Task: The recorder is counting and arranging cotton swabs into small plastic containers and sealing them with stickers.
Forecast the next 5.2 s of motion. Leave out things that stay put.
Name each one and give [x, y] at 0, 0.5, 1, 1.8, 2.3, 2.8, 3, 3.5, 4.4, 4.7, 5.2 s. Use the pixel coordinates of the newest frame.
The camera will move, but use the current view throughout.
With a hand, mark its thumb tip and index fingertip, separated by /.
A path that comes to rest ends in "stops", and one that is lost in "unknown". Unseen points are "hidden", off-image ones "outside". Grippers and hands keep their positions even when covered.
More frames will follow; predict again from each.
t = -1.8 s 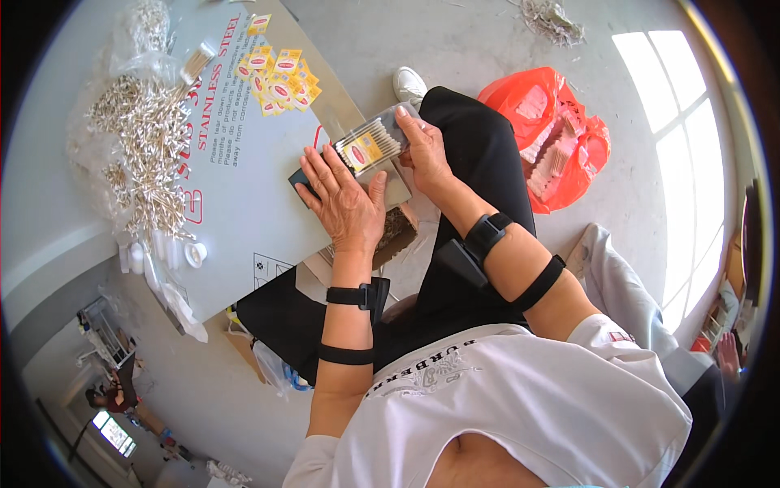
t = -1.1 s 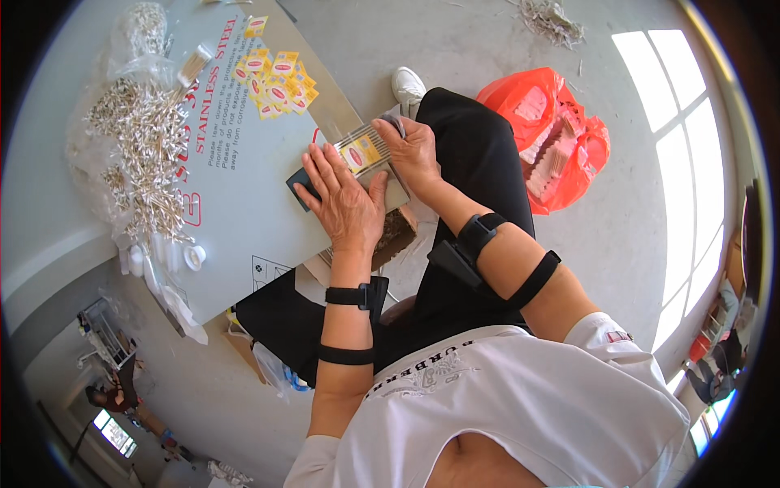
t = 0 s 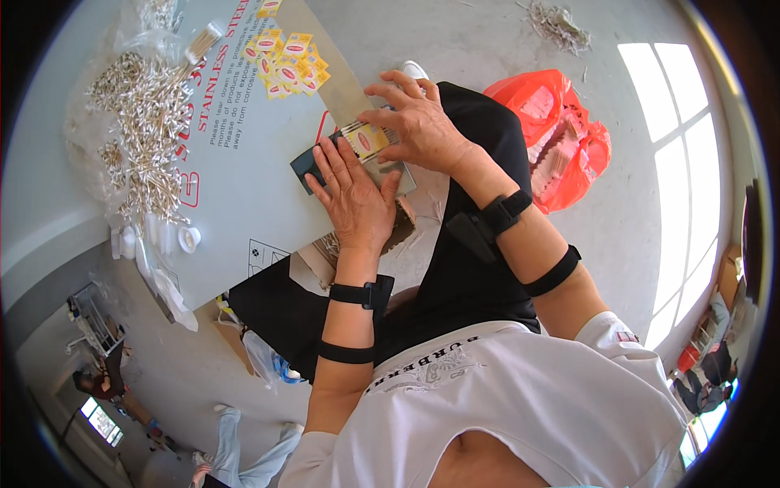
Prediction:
left hand: [395, 170]/[337, 139] [398, 180]/[340, 150] [395, 173]/[335, 146] [401, 164]/[351, 126] unknown
right hand: [386, 153]/[363, 119] [405, 123]/[414, 133] [401, 119]/[415, 134] [387, 105]/[388, 118] [386, 106]/[385, 117] [384, 110]/[386, 122] [386, 113]/[385, 122] [390, 101]/[383, 116] [384, 106]/[386, 119] stops

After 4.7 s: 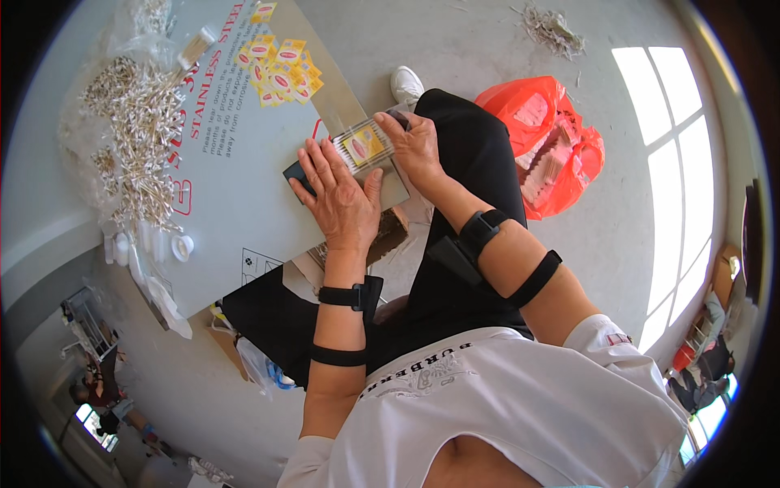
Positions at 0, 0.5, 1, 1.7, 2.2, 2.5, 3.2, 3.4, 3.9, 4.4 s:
small bunch of cotton swabs: hidden hidden hidden hidden hidden hidden hidden [169, 109] [209, 139] [231, 161]
right hand: [376, 114]/[380, 127] [378, 112]/[379, 130] [377, 113]/[381, 129] [382, 107]/[378, 129] [372, 125]/[376, 134] [417, 105]/[423, 104] [196, 128]/[199, 112] [174, 122]/[166, 106] [230, 132]/[223, 128] [280, 160]/[274, 152]

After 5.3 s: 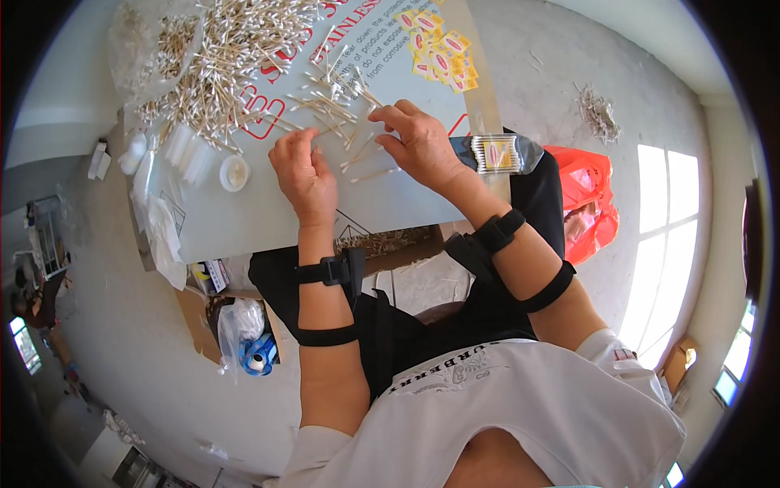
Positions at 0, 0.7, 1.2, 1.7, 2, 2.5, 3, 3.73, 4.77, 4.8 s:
small bunch of cotton swabs: [358, 137] [365, 146] [364, 151] [365, 156] [370, 169] [380, 166] [384, 168] [388, 168] [390, 162] [390, 161]
left hand: [319, 151]/[319, 131] [327, 127]/[327, 122] [329, 138]/[326, 134] [372, 207]/[365, 195] [366, 184]/[355, 157] [375, 174]/[370, 151] [381, 178]/[371, 149] [399, 178]/[375, 148] [404, 175]/[371, 137] [404, 175]/[371, 137]
right hand: [382, 142]/[379, 129] [396, 145]/[393, 139] [395, 147]/[392, 142] [388, 144]/[381, 130] [384, 157]/[377, 141] [383, 151]/[388, 144] [390, 127]/[399, 125] [343, 127]/[350, 123] [325, 104]/[324, 103] [321, 96]/[322, 95]

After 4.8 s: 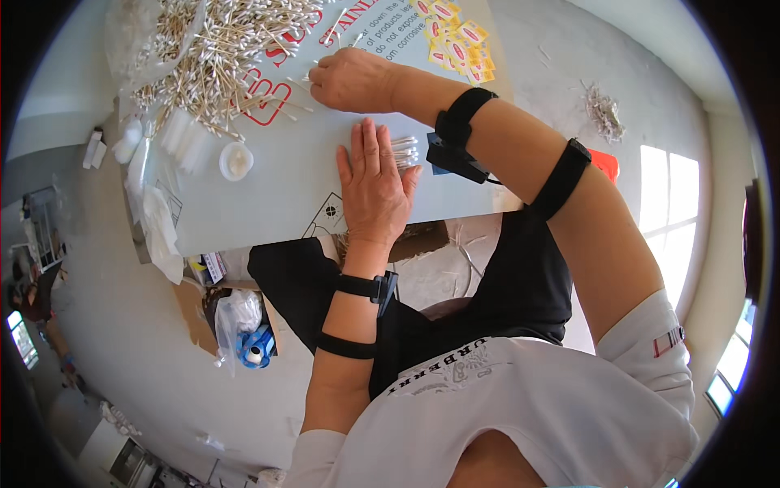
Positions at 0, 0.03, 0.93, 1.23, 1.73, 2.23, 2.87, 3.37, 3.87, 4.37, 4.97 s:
left hand: [414, 167]/[381, 126] [414, 167]/[381, 126] [387, 180]/[361, 134] [396, 183]/[362, 138] [414, 181]/[374, 131] stops
right hand: [332, 89]/[332, 89] [329, 81]/[330, 80] [448, 240]/[452, 237] [424, 120]/[421, 104] [407, 152]/[406, 143] [411, 166]/[411, 160] [411, 165]/[414, 162] [408, 160]/[408, 149] [408, 161]/[405, 149] [409, 147]/[409, 139] [411, 141]/[413, 139]

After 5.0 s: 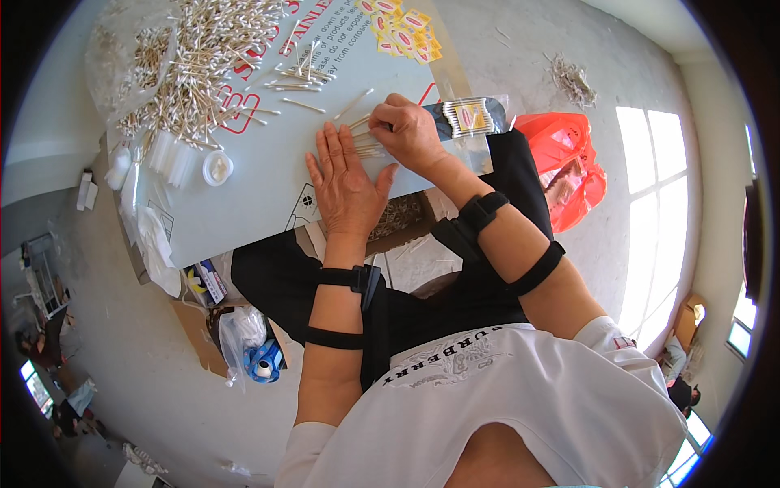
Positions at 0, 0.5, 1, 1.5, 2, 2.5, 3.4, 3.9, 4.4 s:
left hand: [392, 166]/[341, 127] [391, 165]/[342, 127] [392, 166]/[341, 129] [391, 172]/[347, 136] [393, 169]/[346, 129] [371, 153]/[329, 122] [330, 138]/[329, 118] stops
right hand: [375, 128]/[377, 125] [373, 137]/[379, 130] [363, 111]/[364, 100] [307, 114]/[312, 110] [322, 96]/[328, 94] [377, 110]/[368, 96] [372, 117]/[367, 108] [373, 124]/[376, 119] [376, 129]/[380, 124]

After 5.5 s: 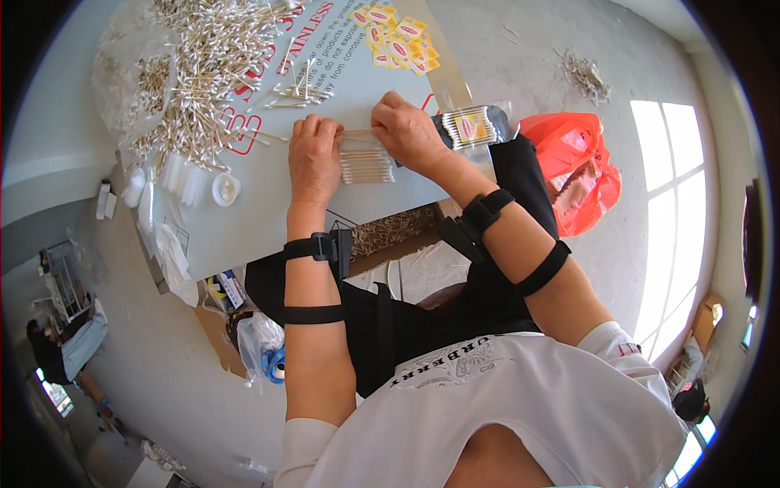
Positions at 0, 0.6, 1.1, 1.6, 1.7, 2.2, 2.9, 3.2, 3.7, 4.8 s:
small bunch of cotton swabs: [366, 163] [370, 162] [369, 153] [371, 152] [376, 153] [383, 160] [388, 166] [402, 154] [413, 152] hidden
left hand: [337, 137]/[338, 133] [354, 142]/[348, 119] [365, 151]/[329, 121] [365, 157]/[331, 123] [382, 168]/[349, 126] [402, 177]/[366, 135] [405, 182]/[372, 143] [420, 194]/[390, 149] [427, 195]/[400, 147] unknown
right hand: [377, 128]/[380, 126] [377, 127]/[373, 123] [397, 124]/[389, 106] [391, 154]/[382, 112] [393, 171]/[378, 126] [396, 169]/[377, 135] [395, 173]/[384, 145] [412, 178]/[401, 152] [447, 157]/[444, 126] [461, 154]/[464, 109]

